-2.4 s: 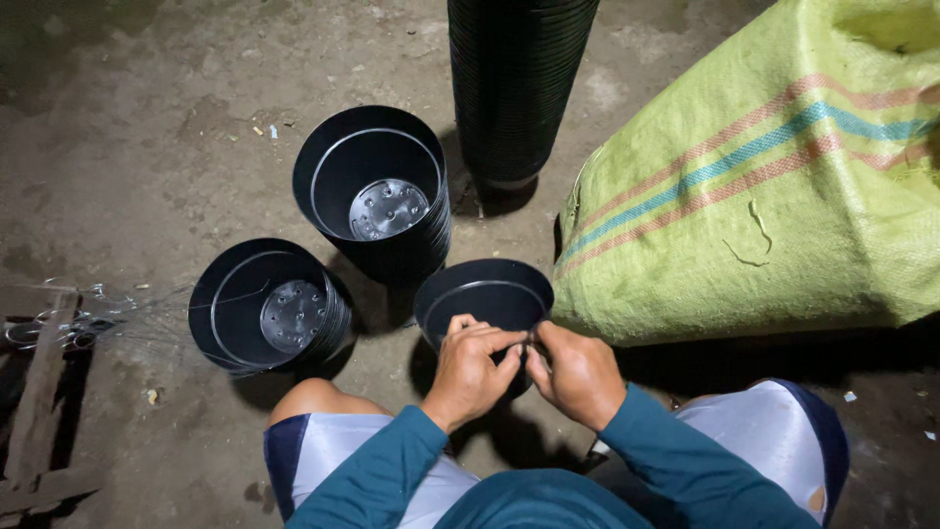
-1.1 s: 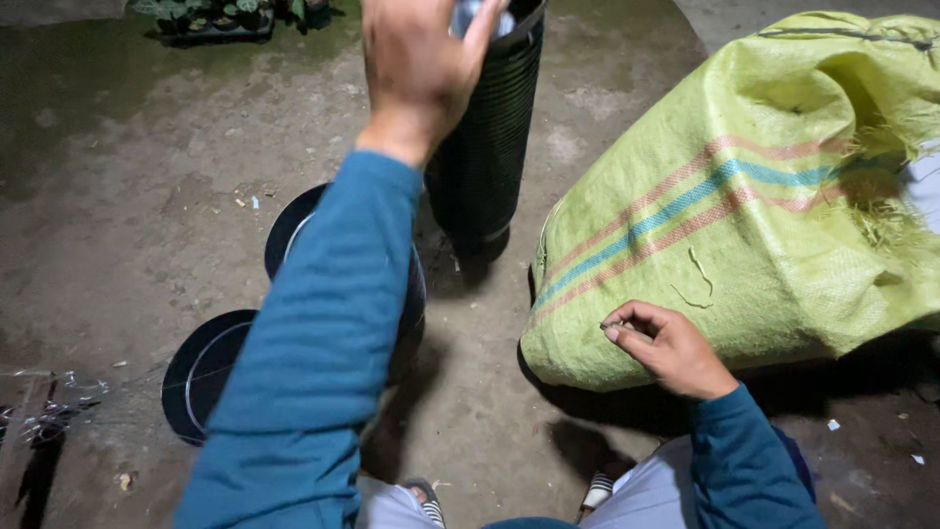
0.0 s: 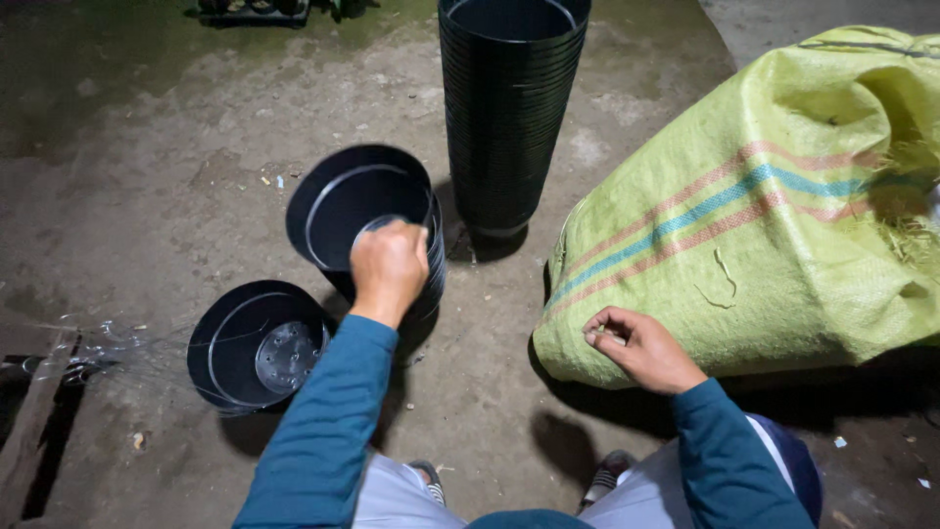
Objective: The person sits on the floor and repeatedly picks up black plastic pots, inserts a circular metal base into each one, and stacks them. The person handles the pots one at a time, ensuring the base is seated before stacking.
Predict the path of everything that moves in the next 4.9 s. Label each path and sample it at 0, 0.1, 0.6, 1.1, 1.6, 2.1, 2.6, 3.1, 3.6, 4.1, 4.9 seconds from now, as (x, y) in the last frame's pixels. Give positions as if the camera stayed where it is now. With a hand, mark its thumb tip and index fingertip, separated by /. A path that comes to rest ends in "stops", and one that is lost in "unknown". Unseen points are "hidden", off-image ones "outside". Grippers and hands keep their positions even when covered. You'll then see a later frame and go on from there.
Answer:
black plastic pot: (360, 210) (347, 189) (519, 294) (504, 335) (488, 330) (476, 328) (485, 296) (569, 325) (518, 339) (478, 350) (458, 337)
small metal piercing tool: (604, 332) (606, 326) (624, 311) (549, 352) (543, 359) (530, 360) (624, 318) (670, 296) (619, 289) (521, 361) (521, 370)
left hand: (429, 226)/(421, 235) (419, 208)/(415, 209) (522, 299)/(524, 288) (517, 340)/(519, 328) (515, 352)/(518, 339) (510, 367)/(512, 353) (528, 362)/(533, 344) (508, 412)/(531, 397) (508, 374)/(509, 363) (493, 355)/(494, 347) (501, 373)/(505, 362)
right hand: (590, 338)/(589, 336) (596, 331)/(592, 327) (613, 313)/(614, 298) (538, 351)/(542, 338) (532, 358)/(537, 346) (522, 368)/(530, 358) (595, 316)/(601, 330) (641, 308)/(666, 307) (613, 294)/(615, 295) (512, 362)/(514, 347) (511, 375)/(520, 364)

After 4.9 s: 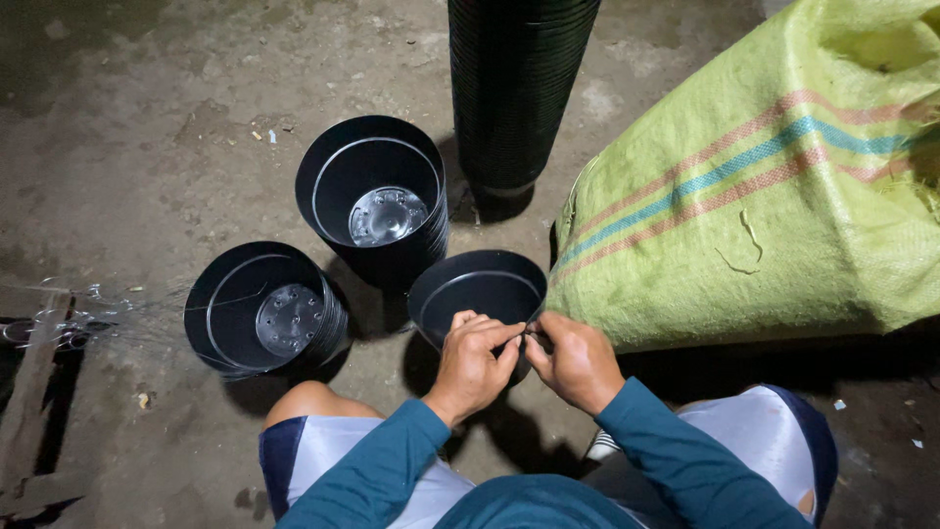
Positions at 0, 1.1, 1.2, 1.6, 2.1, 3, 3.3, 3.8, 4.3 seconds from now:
black plastic pot: (480, 306) (547, 317) (563, 321) (566, 325) (499, 321) (478, 317) (489, 341) (598, 149) outside
small metal piercing tool: (538, 338) (625, 264) (637, 254) (629, 248) (543, 331) (529, 346) (536, 341) (695, 275) (653, 294)
left hand: (518, 341)/(522, 330) (559, 407)/(565, 382) (542, 413)/(551, 392) (523, 412)/(537, 400) (504, 329)/(505, 321) (514, 346)/(516, 335) (519, 348)/(517, 336) (601, 213)/(610, 189) outside
right hand: (527, 343)/(537, 332) (602, 277)/(614, 277) (613, 267)/(624, 267) (603, 259)/(624, 266) (536, 330)/(539, 316) (521, 350)/(530, 341) (532, 351)/(538, 340) (695, 275)/(684, 273) (638, 295)/(635, 292)

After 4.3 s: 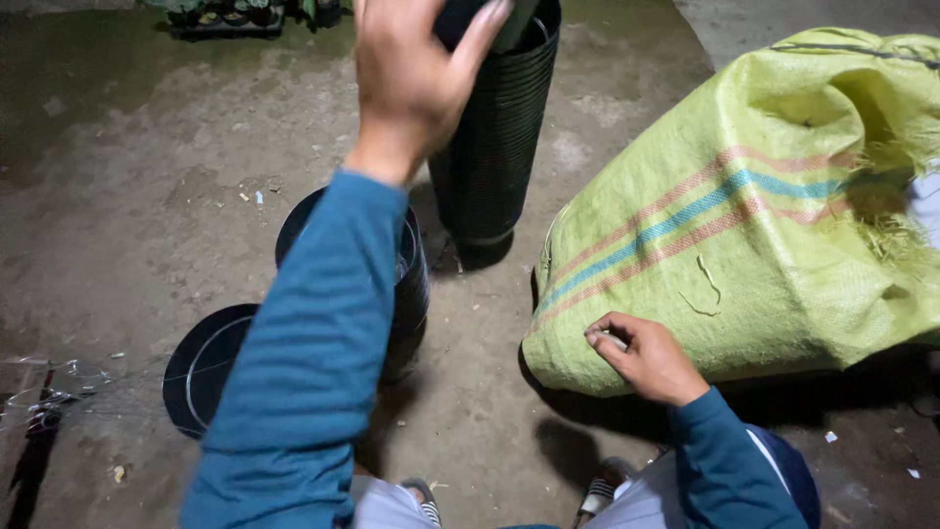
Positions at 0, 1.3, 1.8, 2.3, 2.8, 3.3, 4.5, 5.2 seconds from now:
black plastic pot: (482, 21) (466, 47) hidden hidden hidden hidden hidden hidden
black plastic pot: (298, 228) (335, 201) (474, 344) (470, 348) (451, 348) (449, 343) (525, 356) (457, 374)
small metal piercing tool: (609, 339) (585, 329) (537, 360) (524, 367) (507, 377) (504, 376) (613, 304) (495, 377)
left hand: (483, 28)/(460, 8) (399, 248)/(384, 235) (490, 351)/(492, 337) (490, 364)/(491, 347) (488, 380)/(489, 366) (482, 385)/(487, 366) (464, 441)/(480, 426) (468, 373)/(472, 363)
right hand: (595, 341)/(594, 337) (568, 327)/(569, 315) (524, 359)/(524, 345) (509, 366)/(512, 354) (498, 381)/(512, 375) (496, 378)/(505, 367) (594, 319)/(613, 319) (488, 379)/(491, 364)

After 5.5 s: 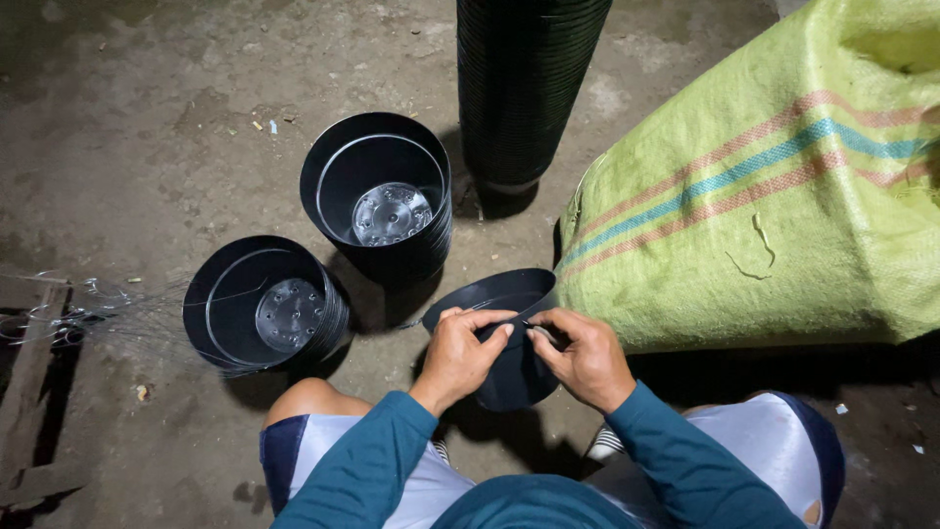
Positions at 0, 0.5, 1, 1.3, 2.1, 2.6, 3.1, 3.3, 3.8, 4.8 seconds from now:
black plastic pot: (499, 329) (486, 320) (500, 290) (509, 291) (574, 331) (576, 330) (571, 334) (567, 337) (505, 333) (483, 333)
small metal piercing tool: (542, 334) (536, 336) (559, 339) (649, 285) (650, 247) (657, 243) (640, 246) (629, 250) (587, 299) (527, 354)
left hand: (509, 332)/(512, 322) (514, 341)/(518, 328) (521, 347)/(527, 333) (547, 354)/(550, 336) (536, 425)/(546, 414) (538, 425)/(549, 412) (536, 430)/(547, 415) (538, 432)/(548, 417) (503, 335)/(503, 328) (501, 347)/(501, 334)
right hand: (533, 336)/(537, 322) (528, 343)/(541, 334) (558, 351)/(556, 334) (624, 282)/(635, 299) (614, 264)/(636, 267) (622, 258)/(648, 259) (605, 261)/(628, 262) (598, 262)/(605, 261) (575, 300)/(575, 279) (519, 360)/(520, 346)

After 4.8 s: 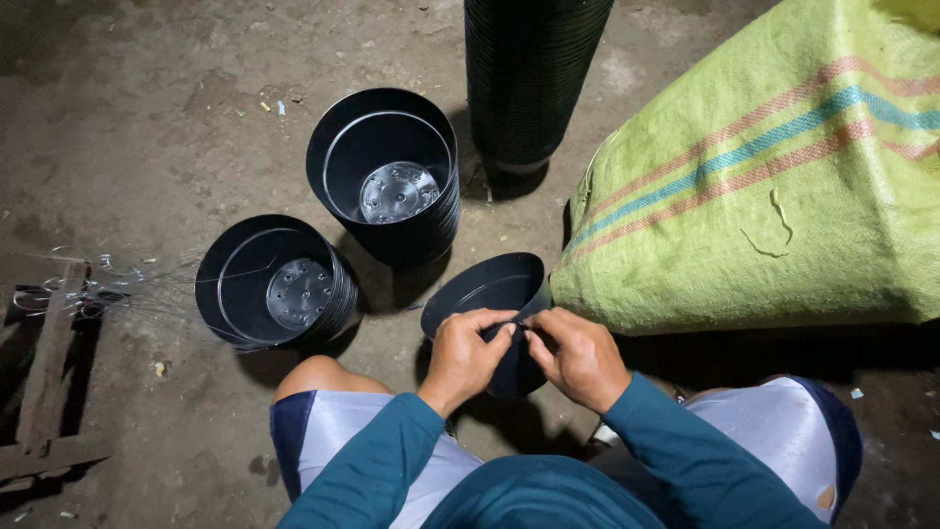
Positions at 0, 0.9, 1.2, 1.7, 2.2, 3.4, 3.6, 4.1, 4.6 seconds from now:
black plastic pot: (493, 313) (502, 283) (560, 299) (556, 312) (555, 315) (542, 319) (551, 313) (560, 317) (552, 317)
small metal piercing tool: (538, 334) (629, 288) (655, 275) (662, 277) (654, 279) (641, 279) (652, 276) (666, 276) (657, 279)
left hand: (512, 327)/(512, 314) (523, 360)/(536, 335) (560, 403)/(581, 382) (452, 291)/(474, 287) (448, 284)/(487, 293) (450, 294)/(477, 291) (453, 292)/(482, 290) (464, 306)/(494, 310) (466, 313)/(496, 315)
right hand: (530, 340)/(531, 326) (652, 277)/(653, 292) (630, 287)/(635, 289) (633, 289)/(638, 289) (629, 292)/(626, 288) (621, 292)/(613, 293) (629, 290)/(624, 286) (639, 285)/(649, 292) (633, 287)/(639, 291)

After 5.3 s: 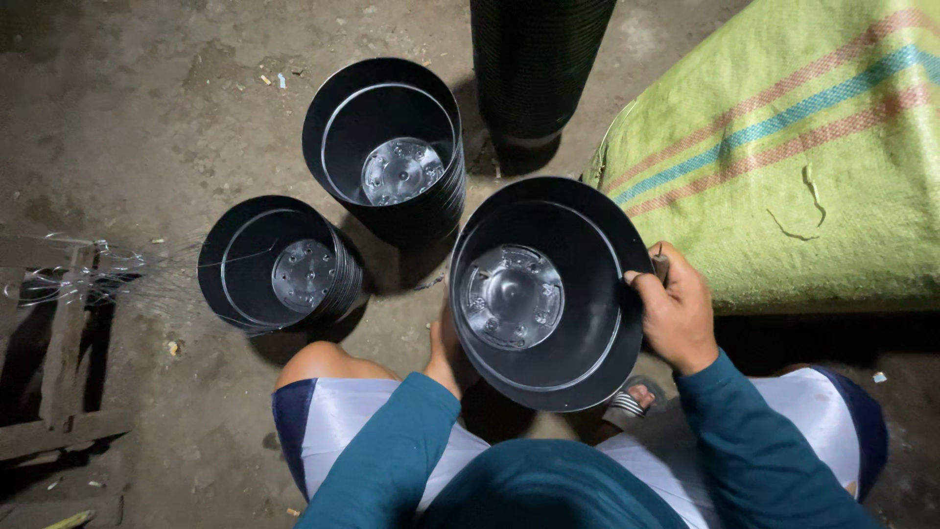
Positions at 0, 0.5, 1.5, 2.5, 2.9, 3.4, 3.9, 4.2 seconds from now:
black plastic pot: (549, 294) (555, 293) (564, 299) (563, 311) stops
small metal piercing tool: (660, 267) (667, 261) (674, 257) (673, 259) (675, 260) (678, 259) (673, 261) (670, 262)
left hand: (451, 282)/(489, 279) (452, 276)/(490, 269) (444, 279)/(501, 276) (444, 289)/(498, 280) (436, 272)/(488, 266) (450, 278)/(501, 278) (482, 307)/(510, 296) (472, 300)/(514, 292)
right hand: (635, 276)/(643, 279) (645, 272)/(632, 262) (656, 275)/(632, 251) (654, 282)/(632, 256) (653, 280)/(636, 255) (659, 274)/(650, 265) (648, 282)/(643, 275) (652, 285)/(645, 281)

